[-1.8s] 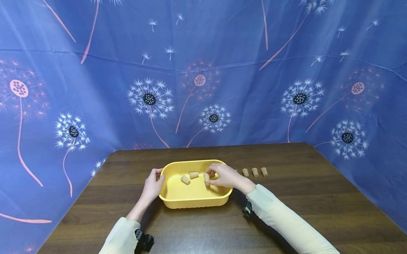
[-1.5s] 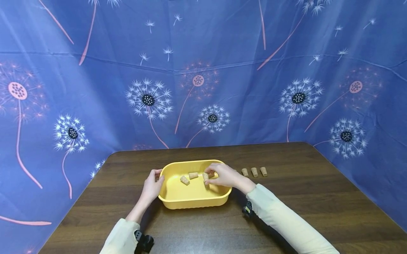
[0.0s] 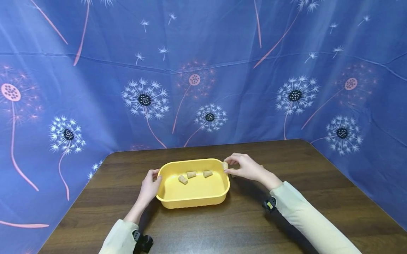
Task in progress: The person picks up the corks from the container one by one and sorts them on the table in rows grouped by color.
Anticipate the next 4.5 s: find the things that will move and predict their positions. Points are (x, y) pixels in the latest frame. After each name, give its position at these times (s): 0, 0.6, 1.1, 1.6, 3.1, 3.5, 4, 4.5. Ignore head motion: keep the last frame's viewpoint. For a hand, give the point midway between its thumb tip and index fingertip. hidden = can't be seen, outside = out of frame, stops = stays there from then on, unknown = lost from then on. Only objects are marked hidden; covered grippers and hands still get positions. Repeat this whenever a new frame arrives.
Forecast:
light tan cork: (225, 166) (233, 172) (236, 179) (237, 184) stops
right hand: (228, 169) (237, 175) (240, 182) (241, 186) (240, 186) (241, 186) (242, 181) (240, 176)

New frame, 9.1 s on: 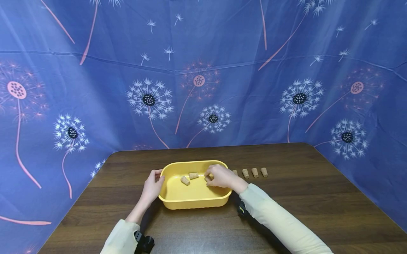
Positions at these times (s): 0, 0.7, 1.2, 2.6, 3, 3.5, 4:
light tan cork: (208, 179) (207, 180) (205, 178) (204, 176) (210, 172) (220, 170) (228, 168)
right hand: (209, 183) (209, 183) (207, 180) (206, 178) (212, 174) (223, 172) (231, 170)

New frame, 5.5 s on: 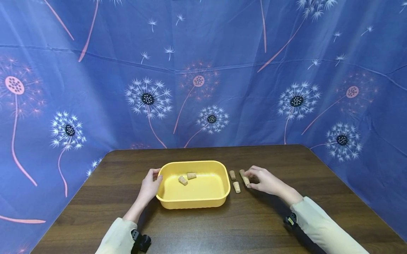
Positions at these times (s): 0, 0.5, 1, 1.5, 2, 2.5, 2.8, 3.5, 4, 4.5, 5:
right hand: (250, 182) (252, 186) (252, 187) (253, 187) (253, 187) (254, 185) (254, 179) (244, 173) (232, 170) (221, 173) (208, 177)

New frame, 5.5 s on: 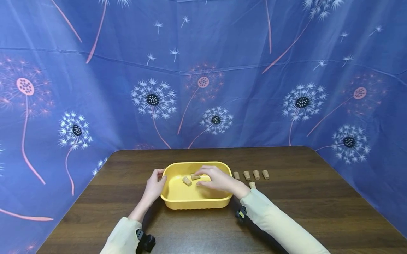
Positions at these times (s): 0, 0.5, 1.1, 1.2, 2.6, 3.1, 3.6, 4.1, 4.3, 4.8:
light tan cork: (187, 181) (187, 181) (187, 181) (187, 181) (184, 193) (188, 191) (189, 190) (191, 189) (191, 188) (192, 185)
right hand: (199, 181) (190, 182) (188, 185) (188, 185) (186, 197) (189, 195) (191, 193) (192, 193) (193, 192) (194, 188)

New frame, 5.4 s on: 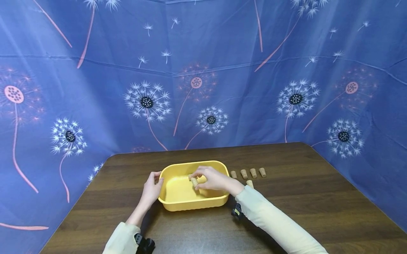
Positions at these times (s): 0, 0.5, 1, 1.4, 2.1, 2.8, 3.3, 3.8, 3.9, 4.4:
light tan cork: (195, 182) (199, 179) (208, 173) (214, 171) (225, 170) (237, 171) (245, 174) (252, 177) (253, 179) (258, 182)
right hand: (196, 185) (202, 180) (210, 176) (217, 174) (227, 172) (240, 173) (249, 176) (256, 179) (257, 180) (263, 184)

